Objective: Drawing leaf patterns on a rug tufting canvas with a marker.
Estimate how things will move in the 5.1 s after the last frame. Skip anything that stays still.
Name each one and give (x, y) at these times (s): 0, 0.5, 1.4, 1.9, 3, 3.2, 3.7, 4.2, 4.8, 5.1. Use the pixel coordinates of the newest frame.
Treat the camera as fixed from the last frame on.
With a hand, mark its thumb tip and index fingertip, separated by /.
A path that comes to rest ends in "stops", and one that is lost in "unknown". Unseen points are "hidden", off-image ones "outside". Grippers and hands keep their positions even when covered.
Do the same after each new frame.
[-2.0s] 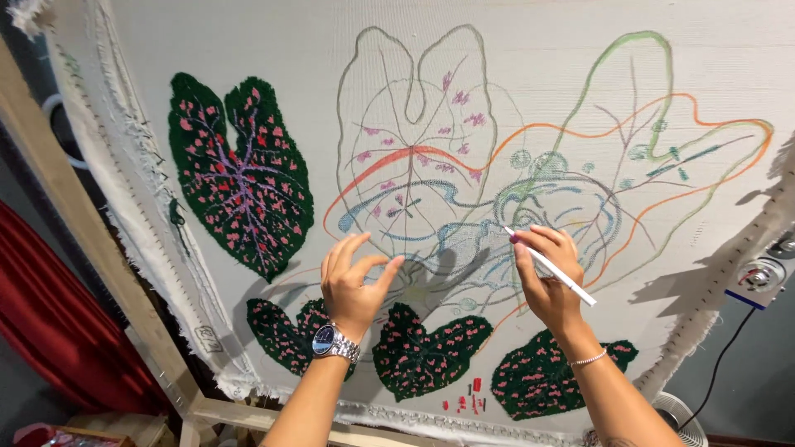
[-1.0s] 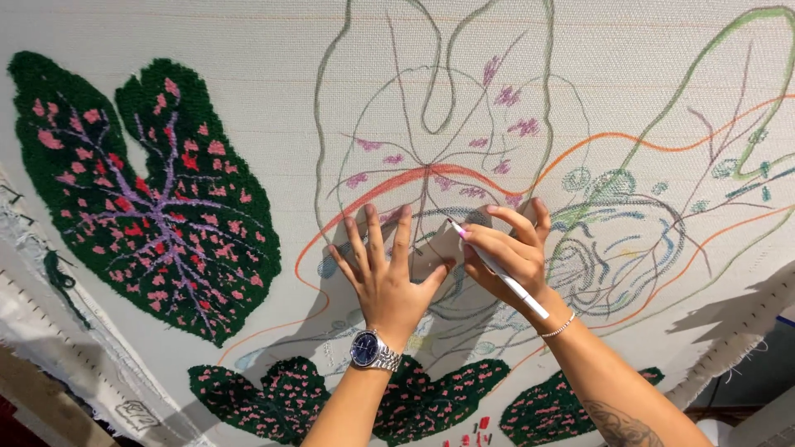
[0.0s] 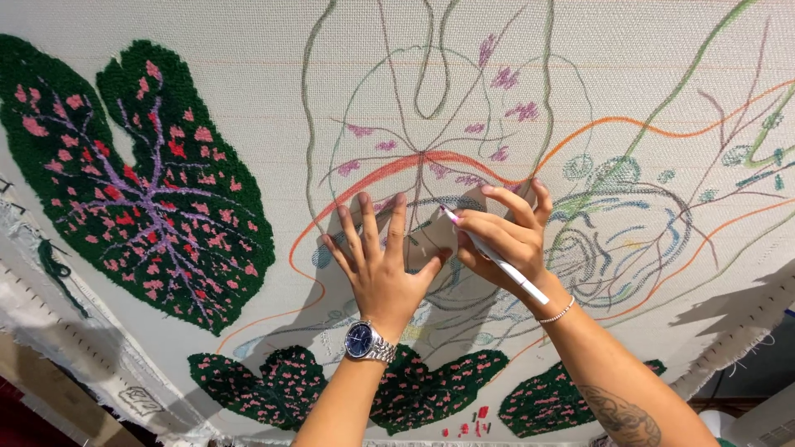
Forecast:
white marker with pink tip: (498, 258) (497, 258) (502, 259) (504, 260) (504, 260) (505, 262) (505, 260) (506, 267) (541, 262) (540, 264)
right hand: (455, 236)/(458, 221) (450, 246)/(457, 223) (457, 239)/(463, 225) (464, 239)/(465, 222) (458, 247)/(466, 226) (458, 249)/(465, 228) (459, 248)/(467, 226) (468, 245)/(469, 235) (506, 235)/(505, 226) (501, 238)/(501, 227)

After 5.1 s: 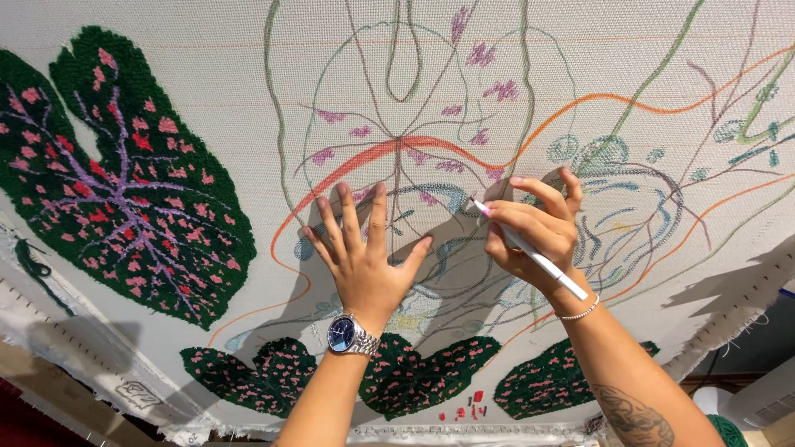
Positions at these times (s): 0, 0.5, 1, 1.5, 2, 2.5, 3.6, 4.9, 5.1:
white marker with pink tip: (529, 250) (527, 248) (527, 251) (525, 250) (529, 251) (533, 251) (533, 255) (469, 292) (469, 290)
left hand: (430, 243)/(381, 189) (428, 243)/(378, 190) (426, 242)/(378, 190) (426, 241)/(378, 190) (425, 243)/(374, 192) (426, 243)/(375, 192) (426, 245)/(376, 193) (380, 279)/(310, 234) (380, 280)/(311, 234)
right hand: (489, 223)/(488, 211) (484, 222)/(484, 210) (487, 222)/(482, 213) (487, 222)/(482, 213) (491, 222)/(488, 213) (494, 224)/(490, 213) (494, 229)/(493, 218) (434, 266)/(432, 257) (434, 269)/(434, 256)

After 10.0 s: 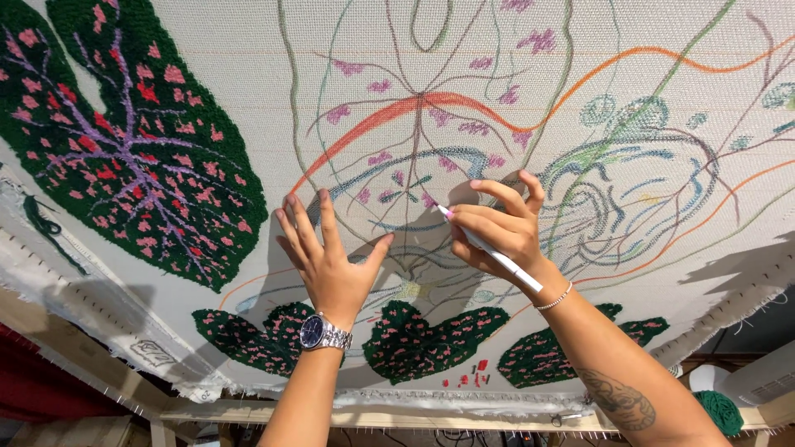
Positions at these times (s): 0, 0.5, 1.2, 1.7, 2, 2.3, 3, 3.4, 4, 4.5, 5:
white marker with pink tip: (491, 248) (496, 244) (492, 239) (494, 238) (491, 237) (494, 235) (495, 234) (495, 233) (500, 233) stops
right hand: (447, 232)/(454, 219) (452, 231)/(458, 212) (449, 228)/(456, 210) (449, 225)/(458, 207) (448, 225)/(455, 205) (453, 219)/(457, 203) (455, 217)/(458, 202) (454, 217)/(457, 202) (462, 211)/(464, 199) (460, 213)/(463, 204) (466, 209)/(466, 201)

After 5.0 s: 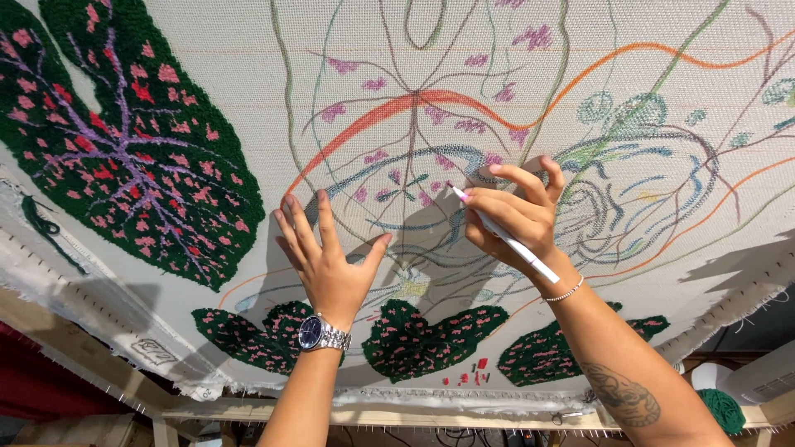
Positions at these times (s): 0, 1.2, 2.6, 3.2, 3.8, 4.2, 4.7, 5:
white marker with pink tip: (504, 235) (508, 235) (480, 283) stops
left hand: (389, 240)/(321, 194) (388, 242)/(322, 197) (402, 274)/(341, 227) stops
right hand: (467, 208)/(467, 200) (468, 211)/(470, 201) (457, 269)/(451, 256) (455, 277)/(448, 257) (457, 269)/(447, 255) stops

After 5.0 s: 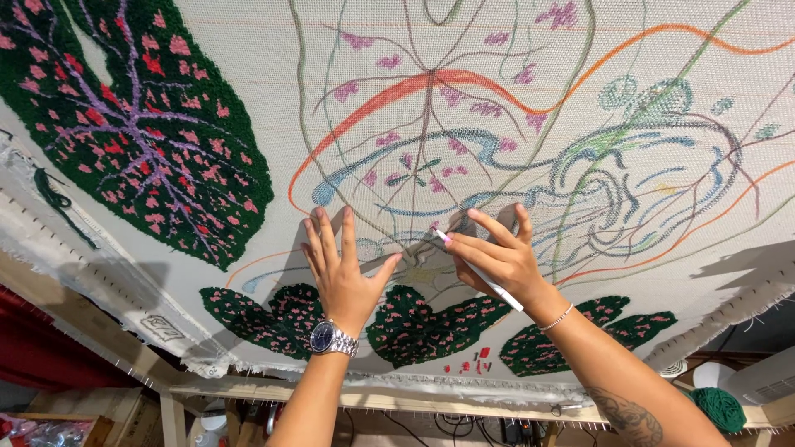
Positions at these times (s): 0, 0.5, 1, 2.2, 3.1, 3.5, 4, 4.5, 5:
white marker with pink tip: (479, 269) (481, 271) (460, 279) (463, 277) (459, 278) (461, 280) (460, 278) (465, 275) (476, 253)
left hand: (400, 259)/(346, 209) (397, 258)/(346, 211) (396, 257)/(348, 210) (395, 256)/(345, 211) (394, 256)/(346, 212) (396, 257)/(346, 210) (412, 265)/(367, 219) (412, 265)/(368, 220) (409, 258)/(356, 214)
right hand: (459, 253)/(447, 242) (461, 254)/(451, 244) (443, 268)/(430, 253) (443, 272)/(434, 252) (441, 268)/(427, 251) (443, 271)/(433, 256) (442, 272)/(432, 255) (444, 268)/(435, 248) (451, 236)/(444, 222)

